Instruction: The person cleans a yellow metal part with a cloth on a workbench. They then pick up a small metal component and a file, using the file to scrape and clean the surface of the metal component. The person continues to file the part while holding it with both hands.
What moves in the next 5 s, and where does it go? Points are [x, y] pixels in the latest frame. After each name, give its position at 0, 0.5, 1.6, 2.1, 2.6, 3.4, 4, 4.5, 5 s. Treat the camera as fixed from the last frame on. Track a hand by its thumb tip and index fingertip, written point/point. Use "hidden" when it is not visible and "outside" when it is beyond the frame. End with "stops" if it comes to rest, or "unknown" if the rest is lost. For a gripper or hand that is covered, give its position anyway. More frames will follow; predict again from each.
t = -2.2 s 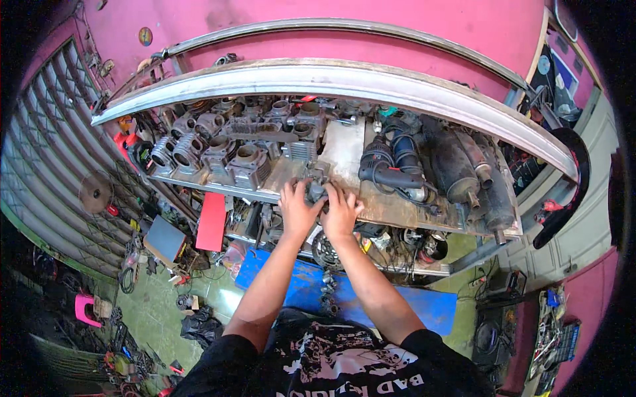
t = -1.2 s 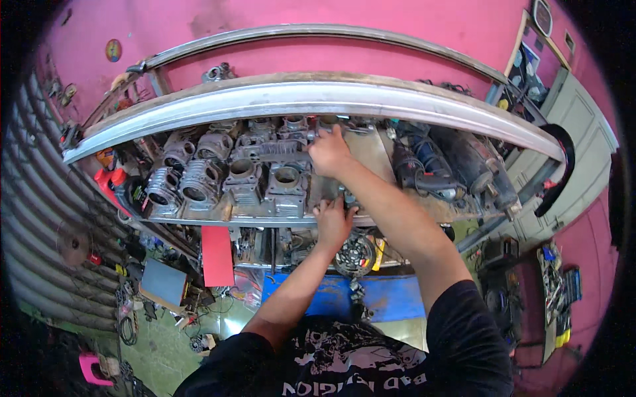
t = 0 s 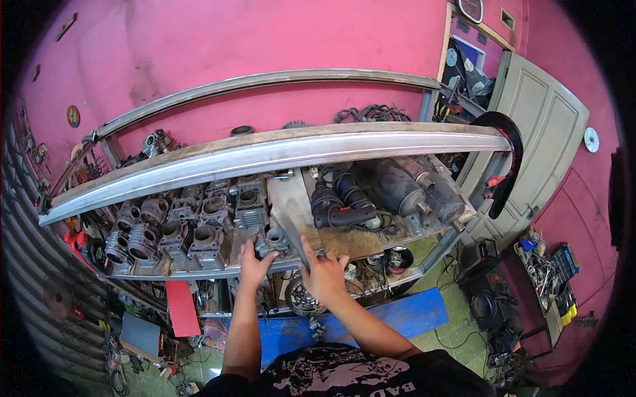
small grey carburetor: [273, 242] [275, 244] [270, 239] [272, 240] [275, 242] [278, 229] [275, 236] [279, 231] [277, 229]
long-handled wire brush: [295, 241] [307, 239] [309, 247] [311, 249] [310, 254] [304, 243] [284, 228] [287, 224] [297, 242]
left hand: [272, 251]/[254, 237] [273, 254]/[259, 229] [274, 251]/[257, 229] [276, 254]/[260, 231] [278, 255]/[261, 235] [286, 241]/[265, 226] [286, 245]/[267, 227] [286, 240]/[269, 229] [280, 237]/[266, 239]
right hand: [302, 264]/[306, 236] [310, 258]/[316, 241] [314, 263]/[319, 245] [320, 271]/[322, 247] [316, 282]/[323, 256] [313, 280]/[312, 253] [295, 256]/[291, 229] [298, 248]/[296, 221] [305, 270]/[306, 244]

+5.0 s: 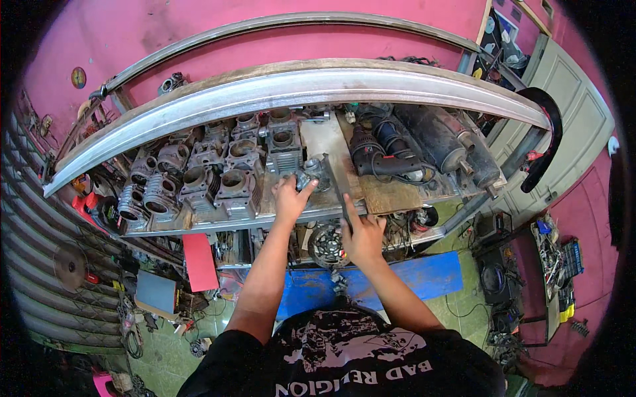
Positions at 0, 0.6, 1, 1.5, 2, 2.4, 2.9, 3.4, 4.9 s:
long-handled wire brush: [338, 189] [337, 192] [325, 211] [334, 191] [338, 167] [340, 189] [298, 163] [333, 185] [325, 170]
left hand: [316, 183]/[298, 185] [315, 185]/[299, 190] [312, 183]/[301, 188] [316, 187]/[304, 186] [319, 186]/[304, 188] [318, 187]/[307, 178] [313, 198]/[309, 187] [322, 196]/[308, 174] [316, 200]/[306, 173]
right hand: [343, 220]/[348, 191] [329, 227]/[343, 200] [319, 243]/[330, 219] [327, 223]/[337, 199] [330, 207]/[343, 179] [348, 230]/[347, 199] [309, 190]/[300, 164] [344, 223]/[340, 192] [323, 205]/[330, 176]

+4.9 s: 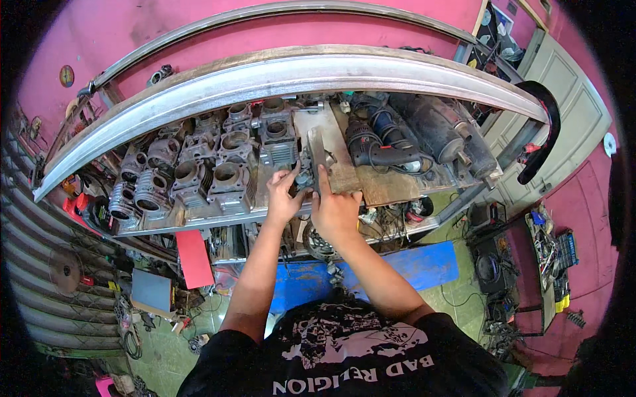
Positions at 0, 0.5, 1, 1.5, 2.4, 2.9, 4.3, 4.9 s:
small grey carburetor: [305, 175] [316, 172] [318, 171] [319, 171] [308, 171] stops
long-handled wire brush: [320, 161] [344, 151] [354, 154] [357, 165] [327, 163] [341, 174] [329, 158] [326, 173]
left hand: [310, 192]/[300, 165] [312, 192]/[306, 167] [311, 189]/[308, 166] [317, 193]/[312, 165] [308, 191]/[307, 166] [315, 196]/[297, 168] [317, 186]/[297, 164] [319, 183]/[300, 163]
right hand: [318, 197]/[326, 167] [334, 197]/[347, 164] [344, 200]/[358, 165] [348, 209]/[362, 176] [332, 197]/[336, 164] [350, 199]/[351, 167] [345, 181]/[337, 154] [342, 204]/[331, 173]

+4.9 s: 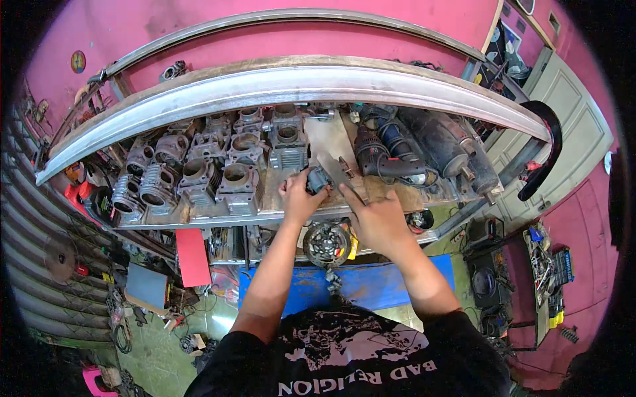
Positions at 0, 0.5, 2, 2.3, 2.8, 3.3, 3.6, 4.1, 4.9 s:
small grey carburetor: [319, 180] [322, 179] [335, 177] [330, 175] [327, 173] [320, 174] [324, 177] [328, 178] [296, 183]
long-handled wire brush: [339, 181] [332, 180] [369, 201] [351, 159] [347, 158] [336, 157] [351, 167] [356, 175] [338, 169]
left hand: [329, 190]/[312, 169] [330, 191]/[311, 170] [332, 197]/[323, 169] [328, 184]/[320, 165] [325, 184]/[312, 162] [325, 187]/[309, 167] [320, 191]/[307, 167] [326, 191]/[317, 169] [291, 188]/[292, 193]
right hand: [352, 212]/[344, 181] [352, 219]/[341, 188] [364, 240]/[377, 213] [358, 182]/[359, 159] [358, 174]/[352, 152] [337, 183]/[338, 159] [359, 186]/[358, 163] [366, 197]/[366, 170] [347, 191]/[339, 171]

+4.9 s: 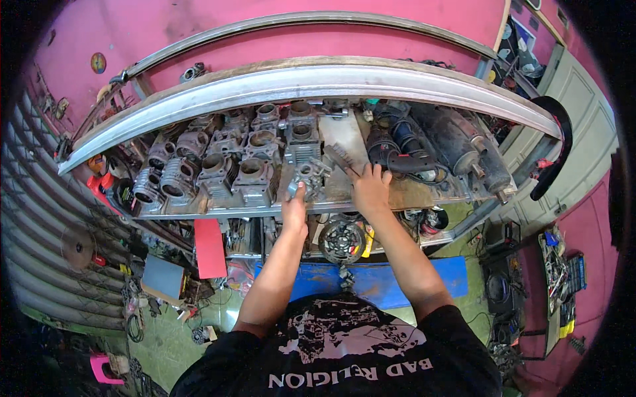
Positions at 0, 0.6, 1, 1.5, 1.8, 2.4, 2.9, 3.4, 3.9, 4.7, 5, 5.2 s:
small grey carburetor: [308, 179] [293, 181] [295, 182] [293, 175] [292, 167] [289, 172] stops
long-handled wire brush: [348, 166] [352, 174] [352, 174] [352, 174] [352, 174] [352, 174] [352, 174] [352, 174] [352, 174] [352, 174] [351, 168] [354, 177]
silver throttle body with round bore: hidden hidden hidden hidden hidden hidden [352, 301] [355, 305] [354, 310] [344, 241] [322, 195] [317, 188]
left hand: [302, 183]/[304, 189] [290, 191]/[292, 202] [294, 208]/[286, 190] [295, 203]/[292, 184] [296, 197]/[291, 177] [301, 244]/[305, 238] [304, 310]/[300, 303] [350, 304]/[338, 310] [357, 312]/[345, 313] [333, 250]/[340, 241] [318, 197]/[322, 202] [294, 189]/[326, 196]
right hand: [357, 187]/[349, 168] [301, 206]/[299, 182] [302, 208]/[300, 188] [303, 200]/[300, 181] [304, 194]/[299, 174] [335, 239]/[327, 224] [372, 333]/[375, 328] [348, 310]/[360, 303] [350, 317]/[354, 315] [384, 244]/[386, 221] [362, 188]/[363, 181] [365, 194]/[368, 186]

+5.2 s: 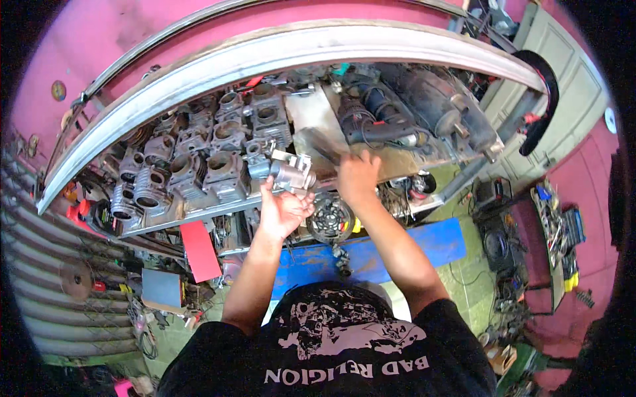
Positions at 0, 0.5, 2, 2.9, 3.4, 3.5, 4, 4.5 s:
long-handled wire brush: [330, 153] [348, 150] [331, 152] [351, 171] [350, 148] [352, 150] [367, 146] [362, 150]
silver throttle body with round bore: [291, 172] [301, 182] [307, 170] [312, 161] [316, 164] [317, 164] [328, 167] [322, 159]
left hand: [267, 176]/[302, 178] [273, 186]/[304, 167] [284, 169]/[311, 153] [310, 167]/[312, 160] [311, 170]/[317, 161] [311, 170]/[317, 161] [324, 176]/[324, 159] [336, 174]/[306, 147]
right hand: [344, 169]/[347, 160] [362, 195]/[363, 169] [343, 203]/[347, 172] [352, 205]/[357, 179] [349, 190]/[357, 164] [347, 189]/[357, 163] [367, 182]/[372, 159] [365, 185]/[371, 158]

